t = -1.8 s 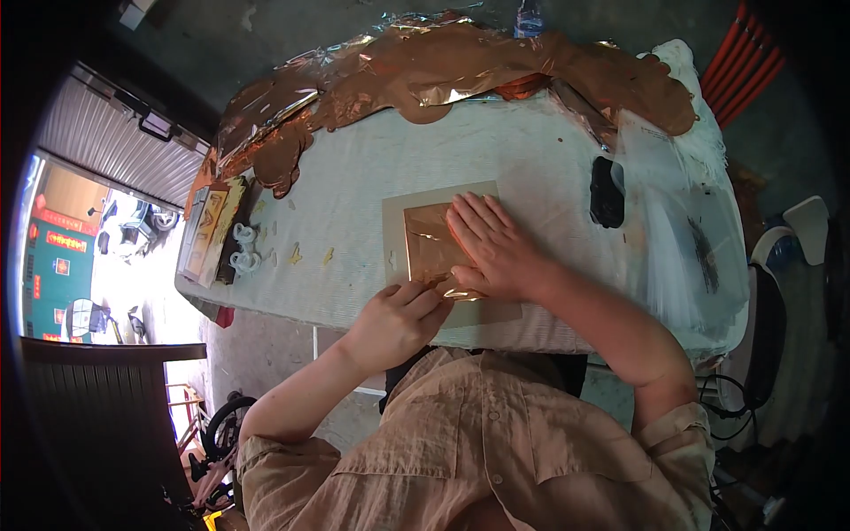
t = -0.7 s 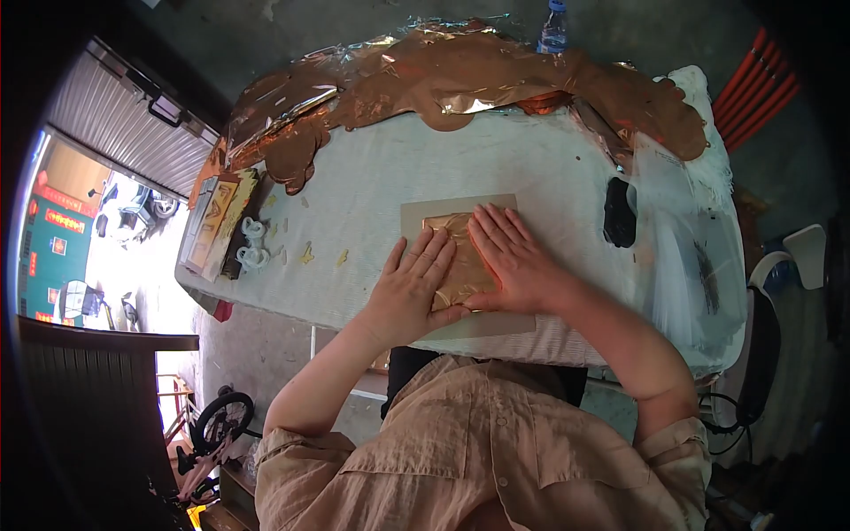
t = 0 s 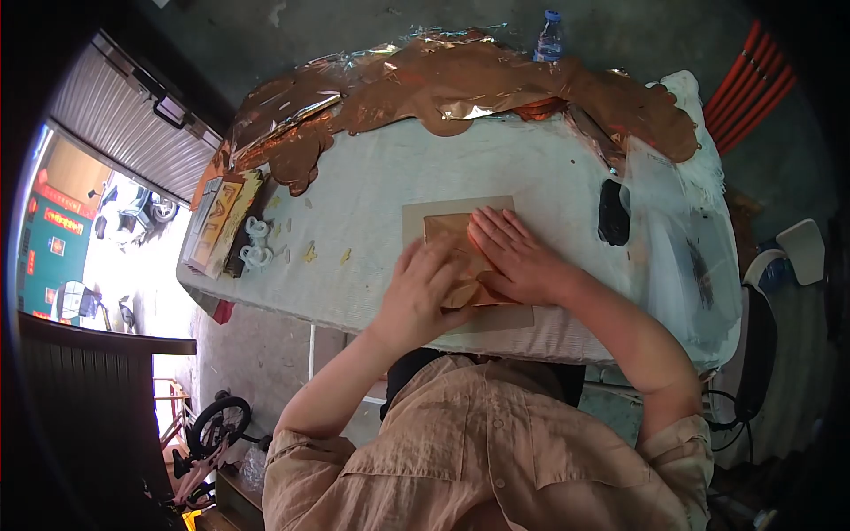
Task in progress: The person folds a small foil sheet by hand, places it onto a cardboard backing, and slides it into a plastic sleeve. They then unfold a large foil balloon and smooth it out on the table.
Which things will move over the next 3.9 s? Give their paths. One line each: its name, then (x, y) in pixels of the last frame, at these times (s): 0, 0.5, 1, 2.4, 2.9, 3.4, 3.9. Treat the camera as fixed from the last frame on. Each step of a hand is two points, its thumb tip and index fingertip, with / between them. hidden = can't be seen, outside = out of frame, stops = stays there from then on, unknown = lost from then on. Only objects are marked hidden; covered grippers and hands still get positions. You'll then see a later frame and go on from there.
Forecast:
left hand: (467, 309)/(465, 261) (481, 308)/(484, 296) (491, 306)/(494, 296) (479, 323)/(495, 308) (454, 328)/(469, 309) (479, 315)/(479, 298) (488, 306)/(490, 293)

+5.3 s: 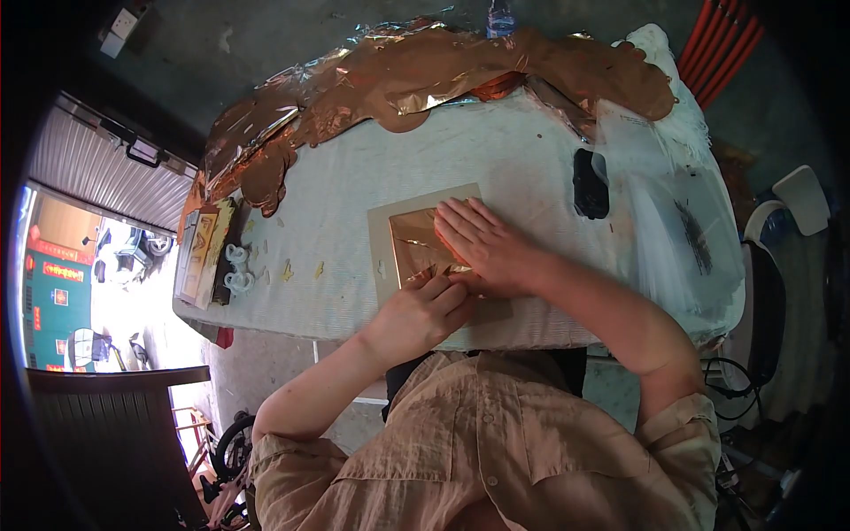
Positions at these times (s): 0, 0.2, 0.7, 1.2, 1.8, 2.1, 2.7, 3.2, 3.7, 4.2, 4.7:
folded copper foil sheet: (434, 251) (435, 251) (434, 253) (433, 252) (436, 253) (439, 252) (434, 253) (439, 255) (441, 254) (514, 234) (514, 230)
cardboard backing: (436, 255) (436, 255) (435, 258) (433, 258) (434, 259) (433, 258) (429, 258) (434, 260) (436, 260) (507, 240) (506, 235)
left hand: (450, 318)/(469, 302) (448, 317)/(467, 300) (438, 315)/(458, 302) (437, 317)/(463, 303) (440, 326)/(464, 300) (443, 329)/(465, 298) (441, 333)/(461, 302) (410, 284)/(397, 214) (393, 313)/(379, 226) (462, 271)/(464, 192) (664, 265)/(671, 257)
right hand: (452, 276)/(440, 218) (452, 278)/(441, 218) (450, 279)/(440, 217) (453, 275)/(440, 218) (458, 262)/(440, 214) (478, 218)/(468, 182) (462, 275)/(448, 225) (453, 286)/(447, 223) (452, 289)/(451, 224) (521, 268)/(527, 205) (529, 247)/(526, 209)

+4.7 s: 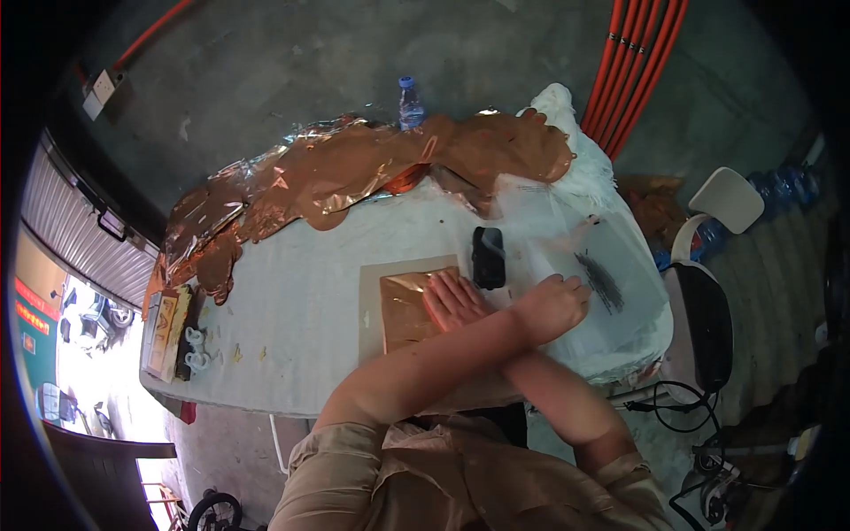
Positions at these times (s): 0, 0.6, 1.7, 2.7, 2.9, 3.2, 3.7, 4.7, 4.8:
folded copper foil sheet: (421, 309) (422, 310) (418, 313) (418, 310) (409, 313) (402, 317) (391, 323) hidden hidden
cardboard backing: (414, 315) (417, 317) (410, 320) (406, 318) (397, 323) (391, 325) (383, 327) hidden hidden
clear plastic sleeve with printed warning: (584, 276) (586, 268) (304, 346) (280, 342) (280, 342) (279, 342) (287, 336) (283, 329) (283, 329)
left hand: (565, 315)/(572, 306) (567, 306)/(566, 296) (310, 359)/(304, 337) (373, 312)/(365, 304) (358, 311)/(351, 309) (328, 316)/(317, 315) stops
right hand: (436, 323)/(430, 290) (435, 324)/(428, 290) (428, 342)/(427, 285) (434, 340)/(423, 285) (424, 343)/(415, 289) unknown

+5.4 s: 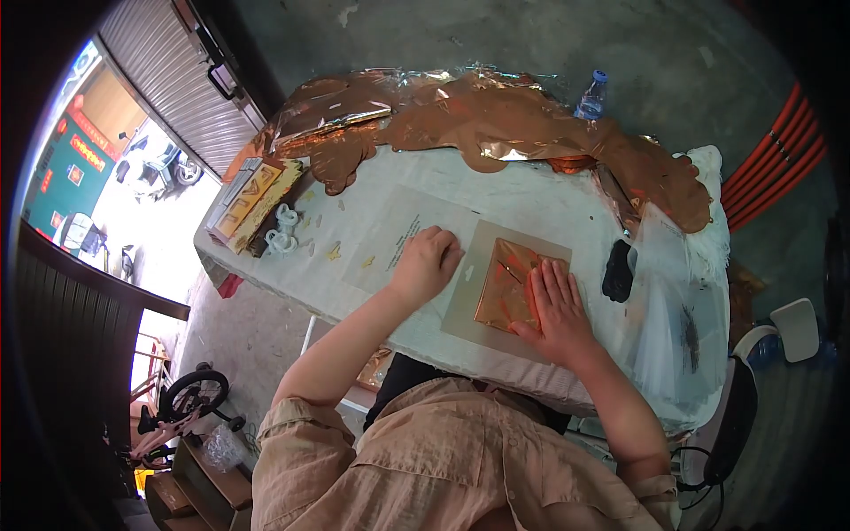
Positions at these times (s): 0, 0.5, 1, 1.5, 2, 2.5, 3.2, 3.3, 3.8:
clear plastic sleeve with printed warning: (406, 246) (409, 247) (412, 254) (421, 263) (427, 262) (428, 260) (433, 268) stops
left hand: (460, 256)/(451, 250) (458, 249)/(450, 247) (455, 283)/(452, 273) (475, 290)/(461, 287) (480, 282)/(467, 277) (481, 261)/(471, 260) (483, 304)/(476, 297) (485, 304)/(479, 296) (472, 303)/(482, 271)

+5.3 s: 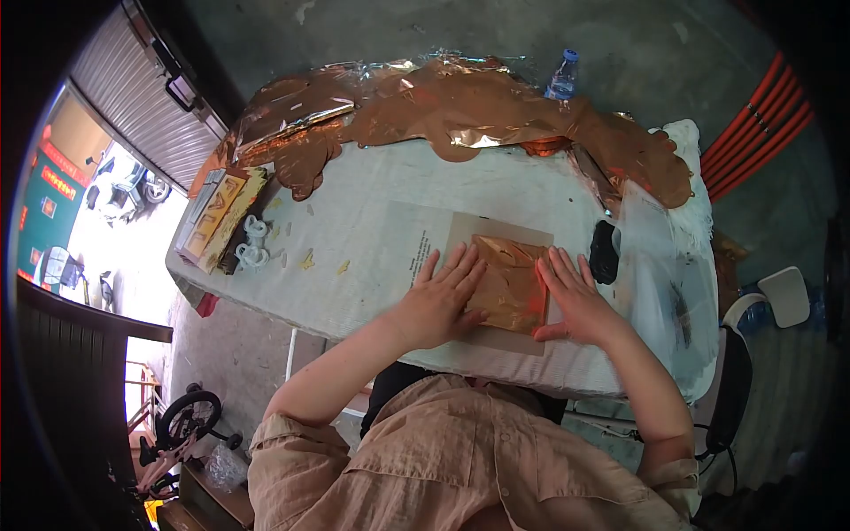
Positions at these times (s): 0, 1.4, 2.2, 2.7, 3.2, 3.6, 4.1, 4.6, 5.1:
folded copper foil sheet: (507, 285) (461, 281) (454, 273) (452, 268) (448, 250) (449, 251) (443, 252) stops
cardboard backing: (498, 285) (454, 280) (448, 268) (454, 265) (450, 247) (452, 248) (444, 247) stops
clear plastic sleeve with printed warning: hidden (450, 277) (446, 265) (454, 261) (449, 245) (452, 245) (444, 245) stops
right hand: (534, 340)/(543, 261) (481, 334)/(505, 250) (512, 297)/(518, 268) (485, 315)/(493, 307) (474, 296)/(485, 293) (475, 294)/(485, 290) (476, 292)/(485, 290) (477, 294)/(479, 293) (484, 298)/(485, 287)

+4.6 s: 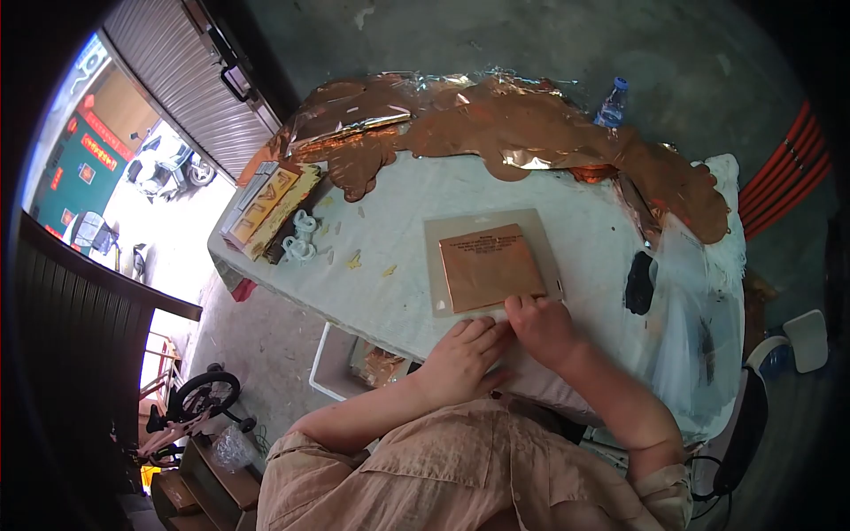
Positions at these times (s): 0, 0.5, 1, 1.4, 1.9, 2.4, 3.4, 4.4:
left hand: (501, 374)/(510, 336) (499, 370)/(508, 335) (487, 299)/(485, 287) (485, 296)/(478, 290) (516, 302)/(518, 289) (514, 295)/(515, 287) (510, 288)/(508, 280) (460, 287)/(471, 272)
right hand: (515, 312)/(518, 311) (522, 317)/(525, 306) (528, 326)/(529, 302) (528, 314)/(535, 285) (525, 321)/(536, 302) (673, 285)/(676, 283) (560, 323)/(574, 328) (548, 303)/(549, 295)

